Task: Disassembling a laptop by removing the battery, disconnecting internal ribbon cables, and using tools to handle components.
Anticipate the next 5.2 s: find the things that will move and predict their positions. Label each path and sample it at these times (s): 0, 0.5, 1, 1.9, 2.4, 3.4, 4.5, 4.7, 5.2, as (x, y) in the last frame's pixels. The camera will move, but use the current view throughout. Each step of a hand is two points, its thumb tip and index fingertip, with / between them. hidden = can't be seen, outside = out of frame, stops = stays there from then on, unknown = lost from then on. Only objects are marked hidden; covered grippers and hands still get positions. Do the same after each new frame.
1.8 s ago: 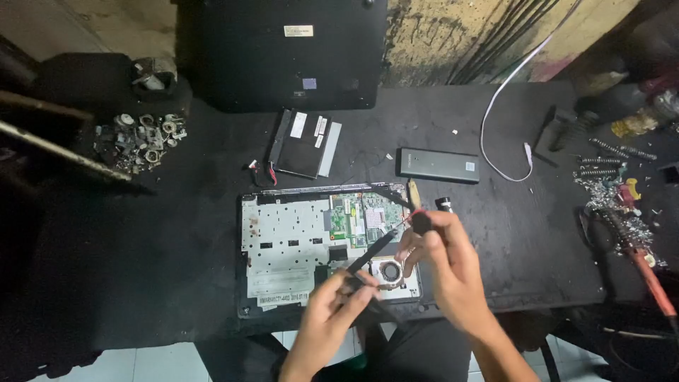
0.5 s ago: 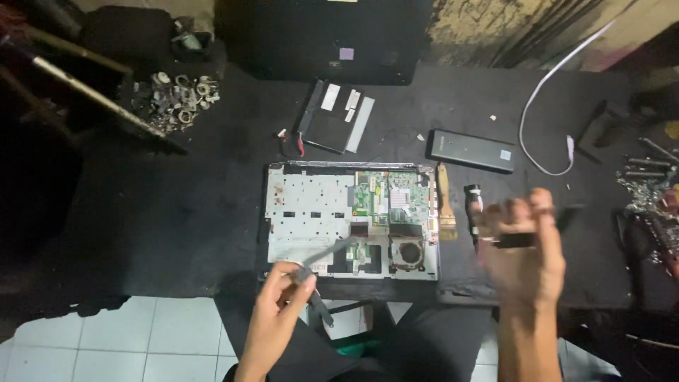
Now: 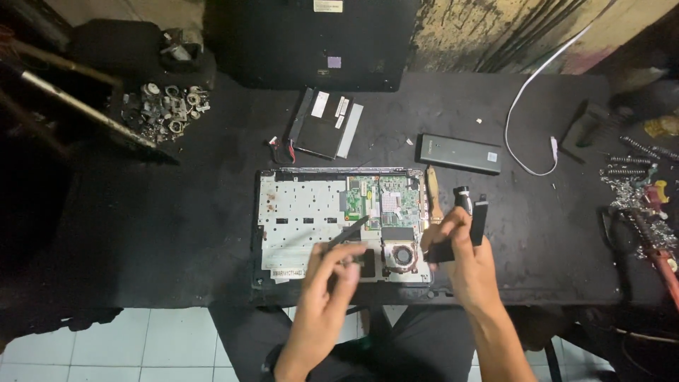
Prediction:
black L-shaped laptop speaker: (332, 248) (359, 255) (367, 257) (373, 266) (369, 262) (366, 293) (334, 241) (329, 245) (268, 272)
black L-shaped laptop speaker: (470, 238) (459, 252) (466, 270) (470, 290) (456, 302) (446, 249) (453, 284) (473, 242) (509, 238)
left hand: (357, 271)/(365, 250) (399, 274)/(399, 268) (385, 283)/(399, 292) (393, 299)/(396, 291) (386, 288)/(387, 291) (388, 296)/(394, 302) (340, 253)/(350, 258) (347, 267)/(349, 270) (275, 277)/(282, 269)
right hand: (460, 229)/(441, 238) (440, 254)/(426, 255) (444, 269)/(442, 269) (411, 293)/(408, 286) (414, 299)/(407, 299) (421, 259)/(421, 255) (421, 298)/(424, 273) (444, 246)/(466, 220) (497, 244)/(512, 210)

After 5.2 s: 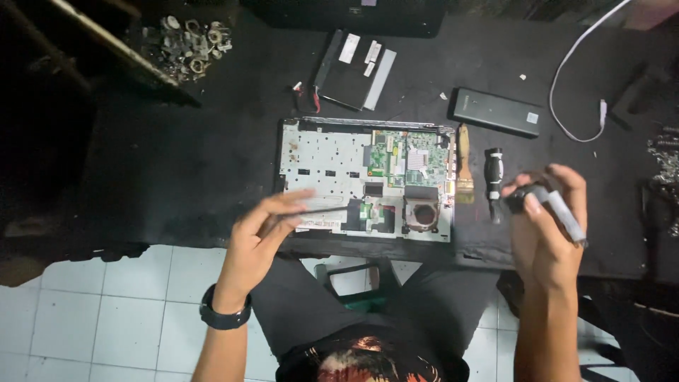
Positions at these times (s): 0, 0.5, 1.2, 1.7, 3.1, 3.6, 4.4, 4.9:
black L-shaped laptop speaker: (292, 215) (301, 211) (276, 216) (279, 211) stops
black L-shaped laptop speaker: (543, 199) (355, 237) (340, 256) (339, 258) (449, 225) (454, 209) (489, 231) (444, 234)
left hand: (297, 222)/(305, 214) (304, 233)/(315, 220) (269, 234)/(270, 208) (275, 226)/(273, 210) (424, 247)/(426, 211) (436, 232)/(428, 228) (418, 217)/(421, 209) (424, 220)/(420, 222)
right hand: (529, 204)/(550, 171) (342, 260)/(340, 239) (328, 238)/(316, 232) (323, 236)/(319, 230) (492, 201)/(446, 174) (493, 212)/(459, 174) (480, 235)/(480, 219) (424, 234)/(431, 208)

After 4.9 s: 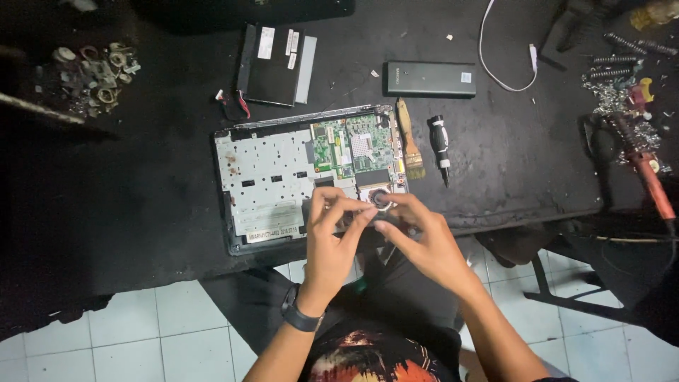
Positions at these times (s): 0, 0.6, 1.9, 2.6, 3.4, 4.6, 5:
black L-shaped laptop speaker: (395, 218) (408, 204) (422, 204) (419, 205) (417, 210) (411, 232) (417, 234)
left hand: (371, 209)/(367, 212) (355, 210)/(349, 209) (363, 213)/(363, 216) (373, 209)/(369, 207) (376, 208)/(374, 207) (389, 232)/(391, 224) (396, 228)/(383, 226)
right hand: (375, 223)/(377, 194) (400, 209)/(407, 195) (421, 208)/(425, 196) (418, 213)/(424, 202) (415, 219)/(422, 198) (411, 235)/(414, 235) (412, 228)/(403, 236)

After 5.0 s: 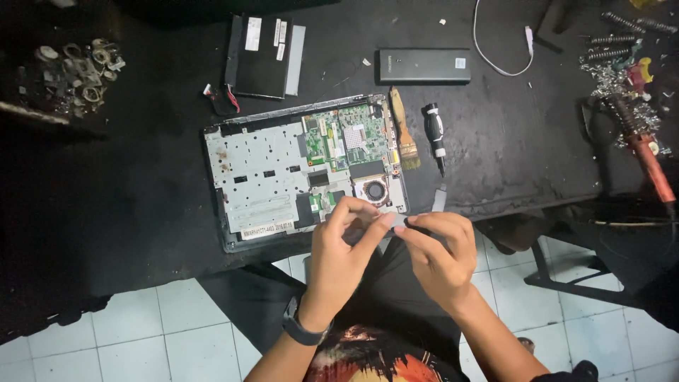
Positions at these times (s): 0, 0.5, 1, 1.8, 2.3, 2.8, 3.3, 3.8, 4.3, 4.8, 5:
black L-shaped laptop speaker: (412, 225) (411, 225) (412, 222) (425, 216) (426, 214) (429, 209) (430, 209) (429, 212) (427, 211) (409, 196) (407, 191)
left hand: (390, 220)/(376, 218) (379, 214)/(384, 216) (387, 212)/(396, 214) (407, 199)/(407, 198) (401, 200)/(408, 198) (399, 194)/(406, 193) (409, 198)/(412, 202) (404, 194)/(403, 199) (403, 195)/(403, 195) (386, 203)/(380, 179) (384, 201)/(381, 178)
right hand: (406, 219)/(398, 227) (407, 219)/(397, 229) (404, 228)/(414, 198) (412, 208)/(411, 198) (412, 213)/(413, 198) (414, 209)/(424, 191) (415, 207)/(415, 193) (415, 203)/(415, 191) (412, 201)/(410, 194) (400, 196)/(400, 187) (400, 190)/(399, 182)

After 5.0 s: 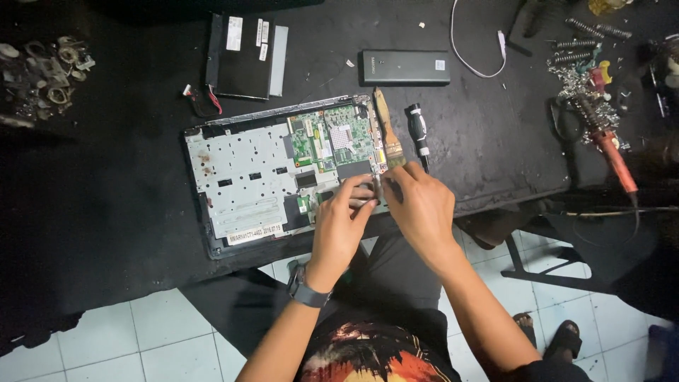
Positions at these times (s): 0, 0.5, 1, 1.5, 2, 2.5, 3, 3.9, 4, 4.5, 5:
black L-shaped laptop speaker: (396, 190) (399, 188) (389, 188) (382, 189) (381, 189) (393, 187) (383, 189) (390, 187) (391, 186) (400, 187) (394, 195)
left hand: (374, 200)/(371, 177) (364, 194)/(362, 178) (368, 195)/(367, 181) (365, 198)/(365, 183) (366, 194)/(365, 181) (367, 195)/(366, 184) (367, 194)/(366, 181) (370, 198)/(369, 183) (369, 203)/(370, 187) (341, 206)/(363, 199) (337, 205)/(356, 201)

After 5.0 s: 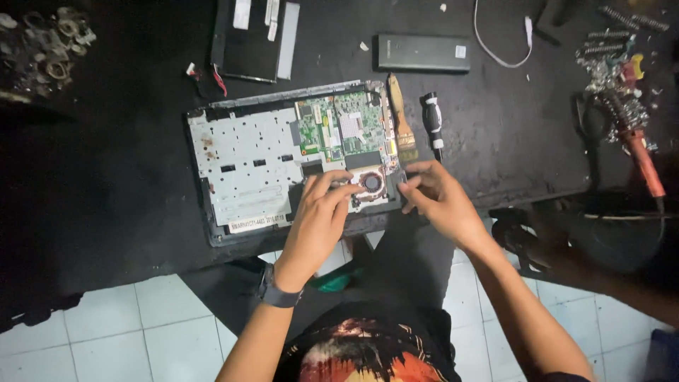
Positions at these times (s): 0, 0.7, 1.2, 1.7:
left hand: (344, 197)/(364, 194) (362, 207)/(366, 190) (360, 208)/(367, 189) (363, 217)/(369, 196)
right hand: (402, 189)/(406, 168) (400, 184)/(404, 167) (398, 186)/(402, 167) (395, 194)/(401, 184)

